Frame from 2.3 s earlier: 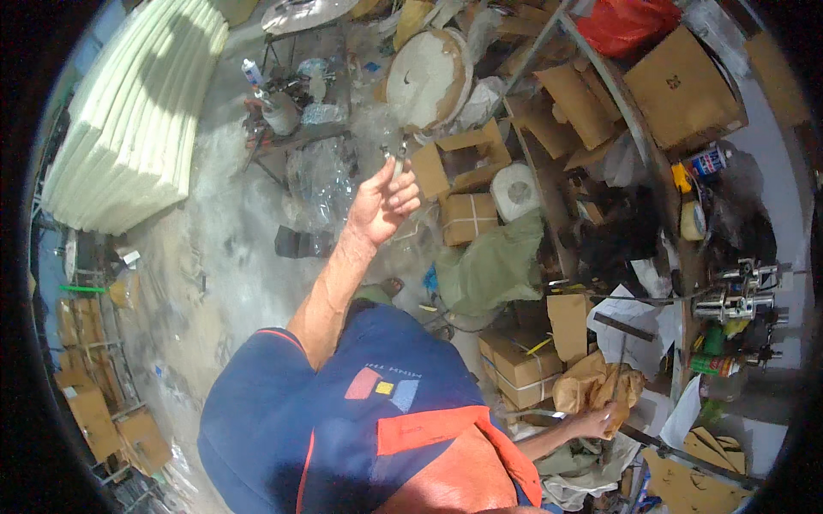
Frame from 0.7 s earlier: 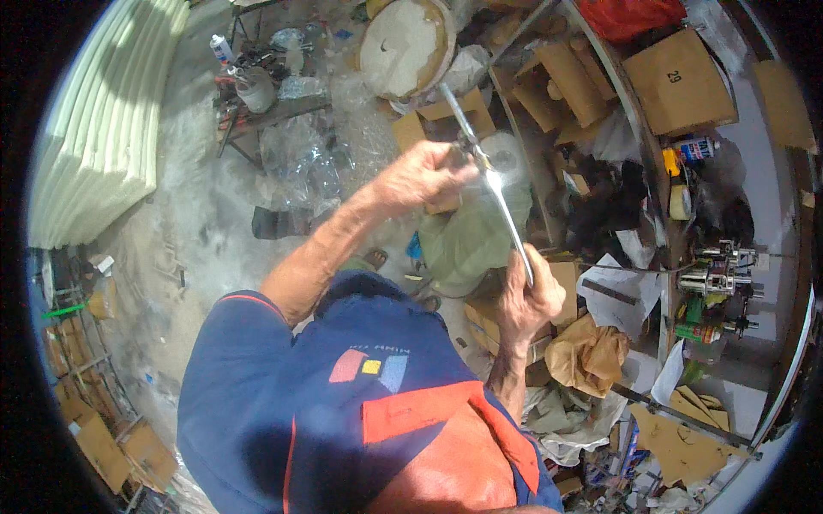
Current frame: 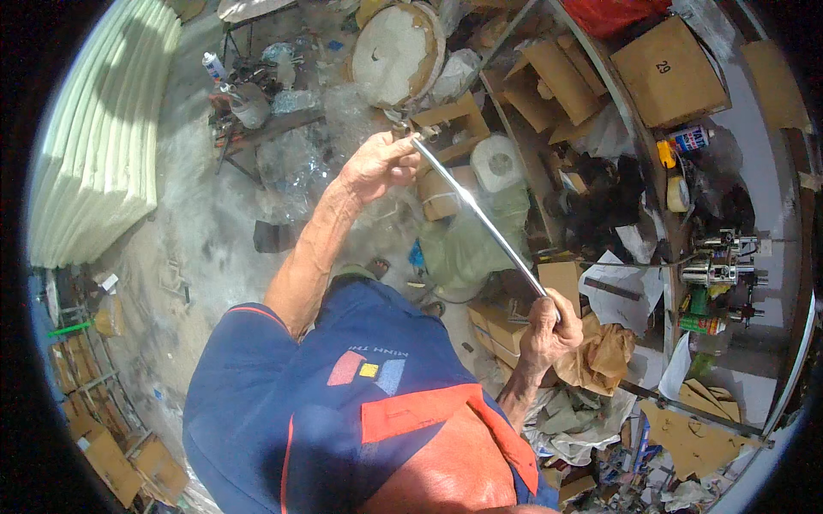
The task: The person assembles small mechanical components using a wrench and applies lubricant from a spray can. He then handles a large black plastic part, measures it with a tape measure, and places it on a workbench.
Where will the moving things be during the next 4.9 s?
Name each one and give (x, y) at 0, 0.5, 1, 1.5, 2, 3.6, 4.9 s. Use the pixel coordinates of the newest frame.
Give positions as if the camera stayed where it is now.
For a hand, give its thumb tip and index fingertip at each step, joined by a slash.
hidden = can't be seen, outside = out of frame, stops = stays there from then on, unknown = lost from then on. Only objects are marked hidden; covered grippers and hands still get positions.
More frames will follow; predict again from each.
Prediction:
chrome T-handle socket wrench: (482, 218) (486, 218) (480, 232) (581, 370) hidden hidden hidden
pair of small metal bolt fittings: (409, 128) (418, 142) (439, 197) (367, 207) (366, 277) (202, 362) (73, 361)
white and blue spray can: (215, 67) (215, 67) (215, 67) (215, 67) (215, 67) (215, 67) (61, 339)
left hand: (413, 134)/(408, 149) (427, 169)/(423, 170) (441, 220)/(431, 222) (367, 206)/(370, 209) (366, 279)/(374, 283) (204, 361)/(211, 365) (74, 360)/(76, 358)
right hand: (539, 297)/(541, 289) (549, 295)/(544, 286) (512, 267)/(509, 264) (608, 341)/(610, 339) (643, 254)/(645, 250) (215, 81)/(226, 67) (66, 333)/(63, 344)

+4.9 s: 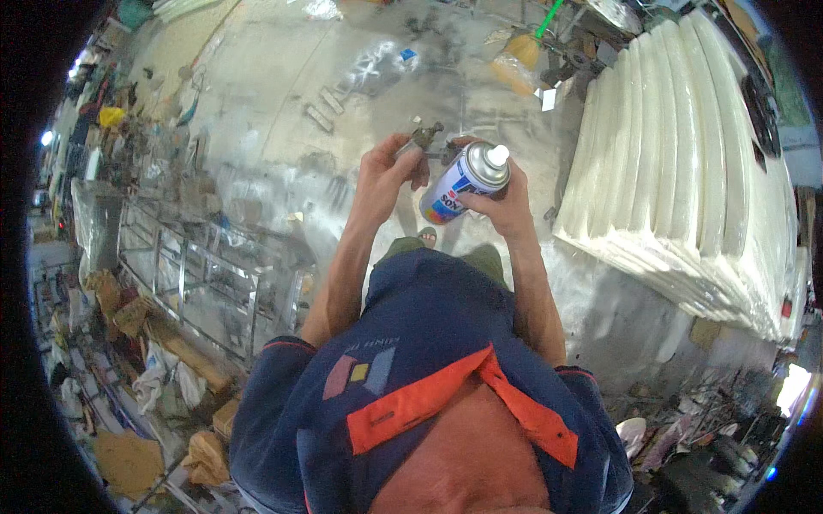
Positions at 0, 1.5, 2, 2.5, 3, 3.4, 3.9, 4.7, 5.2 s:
pair of small metal bolt fittings: (423, 137) outside outside outside outside outside outside outside outside
white and blue spray can: (463, 184) outside outside outside outside outside outside outside outside
left hand: (418, 152)/(422, 149) outside outside outside outside outside outside outside outside
right hand: (460, 204)/(466, 146) outside outside outside outside outside outside outside outside

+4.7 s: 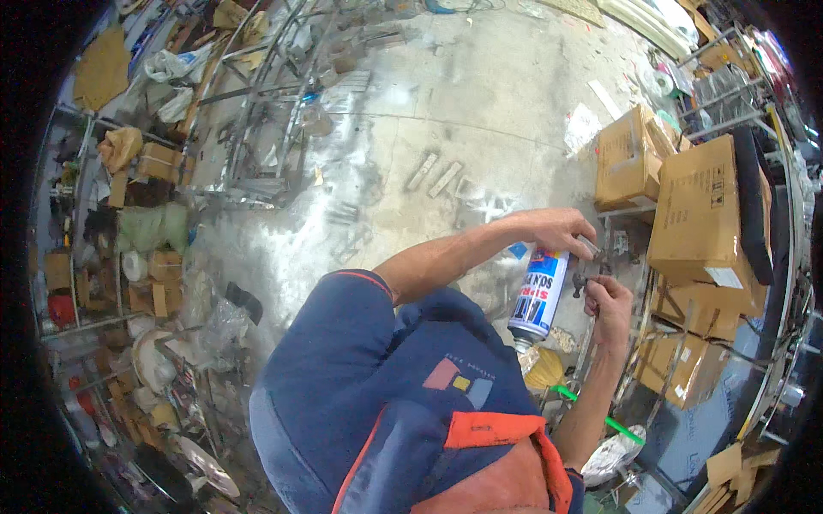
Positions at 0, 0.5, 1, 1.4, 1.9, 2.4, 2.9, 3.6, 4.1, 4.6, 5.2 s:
pair of small metal bolt fittings: (592, 267) (599, 275) (590, 277) (567, 267) (480, 335) (401, 343) (279, 268) (250, 239) (249, 210) (221, 187) (216, 184)
white and blue spray can: (539, 293) (546, 298) (533, 298) (505, 289) (435, 352) (369, 359) (274, 305) (240, 281) (239, 249) (211, 217) (203, 218)
left hand: (586, 259)/(586, 252) (595, 272)/(592, 267) (586, 267)/(590, 260) (571, 255)/(566, 260) (488, 325)/(494, 320) (394, 323)/(409, 327) (272, 257)/(298, 251) (247, 229)/(264, 224) (245, 204)/(258, 205) (218, 178)/(230, 184) (215, 173)/(231, 180)
right hand: (590, 285)/(589, 285) (597, 292)/(598, 292) (599, 288)/(596, 288) (576, 300)/(581, 287) (486, 364)/(482, 358) (407, 368)/(392, 365) (279, 297)/(274, 290) (242, 257)/(252, 257) (248, 227)/(250, 227) (221, 197)/(217, 191) (214, 197)/(206, 189)

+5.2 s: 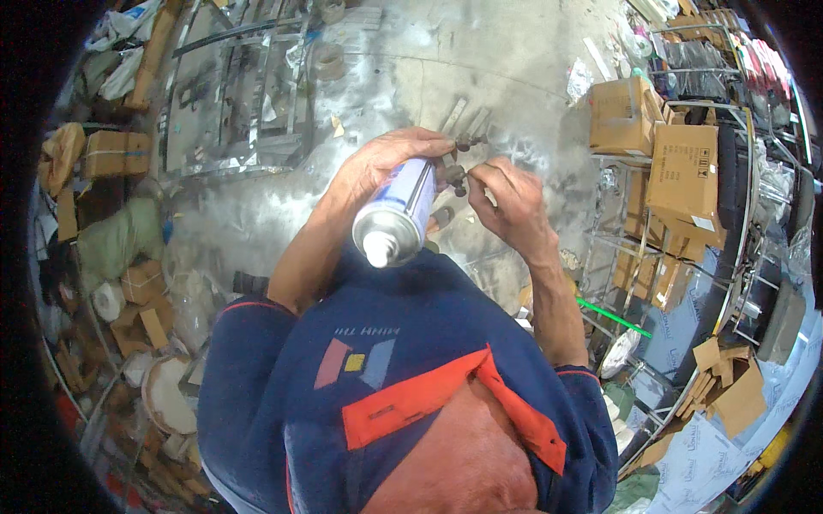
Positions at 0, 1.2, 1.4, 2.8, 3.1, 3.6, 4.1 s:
pair of small metal bolt fittings: (459, 159) (419, 101) (426, 116) (453, 127) (459, 111) (448, 107) (410, 90)
white and blue spray can: (399, 208) (352, 171) (356, 181) (370, 205) (400, 193) (380, 207) (430, 170)
left hand: (449, 141)/(450, 149) (400, 93)/(416, 90) (409, 100)/(423, 101) (430, 133)/(446, 153) (436, 117)/(449, 127) (420, 121)/(444, 136) (400, 106)/(413, 114)
right hand: (475, 182)/(476, 172) (463, 137)/(455, 130) (451, 132)/(441, 132) (475, 135)/(476, 130) (477, 132)/(483, 127) (536, 122)/(537, 115) (409, 196)/(423, 127)

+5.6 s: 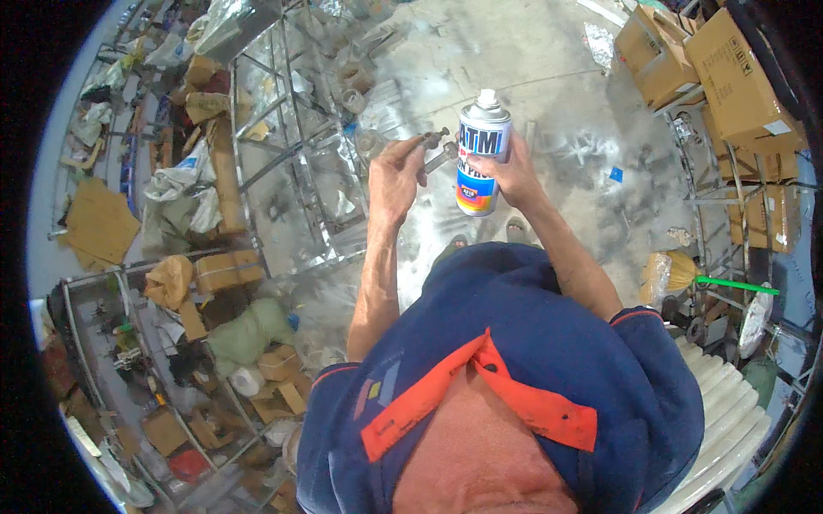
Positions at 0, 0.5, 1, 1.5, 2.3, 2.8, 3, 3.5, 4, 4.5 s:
pair of small metal bolt fittings: (432, 141) (437, 101) (454, 89) (467, 78) (479, 18) outside outside outside stops
white and blue spray can: (481, 157) (484, 117) (496, 108) (511, 102) (590, 155) (610, 147) (614, 153) (640, 179) (637, 114) (608, 70)
left hand: (422, 153)/(422, 139) (426, 104)/(419, 103) (438, 93)/(432, 88) (451, 81)/(441, 73) (475, 4)/outside outside outside outside stops
right hand: (470, 158)/(470, 130) (471, 111)/(477, 91) (486, 100)/(491, 80) (503, 93)/(506, 75) (609, 132)/(582, 89) (623, 117)/(613, 99) (641, 112)/(618, 93) (646, 145)/(642, 89) (605, 105)/(643, 52) (579, 61)/(608, 11)

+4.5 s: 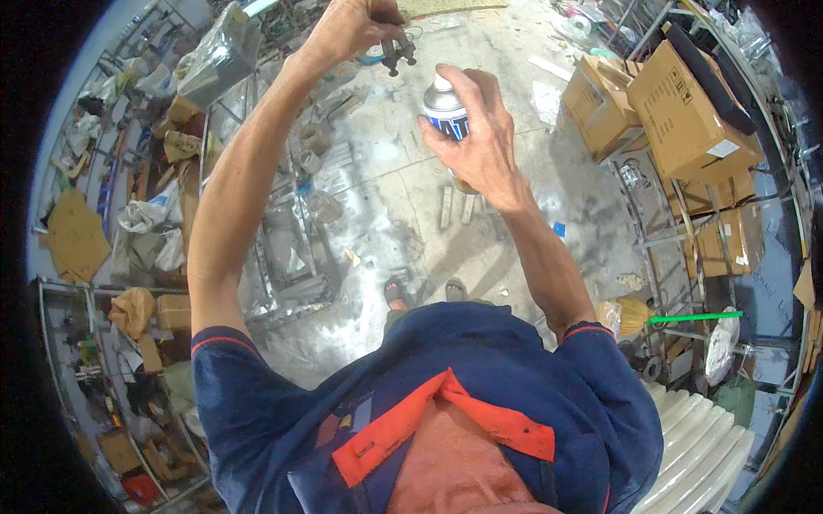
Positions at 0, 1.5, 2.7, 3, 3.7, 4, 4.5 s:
pair of small metal bolt fittings: (397, 50) (419, 62) (425, 56) (422, 56) (408, 66) stops
white and blue spray can: (453, 127) (449, 137) (459, 121) (468, 113) (455, 113) (454, 114) (449, 121)
left hand: (397, 32)/(394, 20) (421, 44)/(415, 36) (419, 37)/(421, 26) (414, 44)/(422, 33) (398, 54)/(406, 45) (391, 59)/(399, 51) (396, 63)/(405, 56)
right hand: (430, 124)/(444, 71) (432, 142)/(442, 96) (441, 129)/(460, 82) (450, 121)/(469, 74) (442, 121)/(453, 76) (440, 122)/(451, 79) (436, 130)/(444, 86)

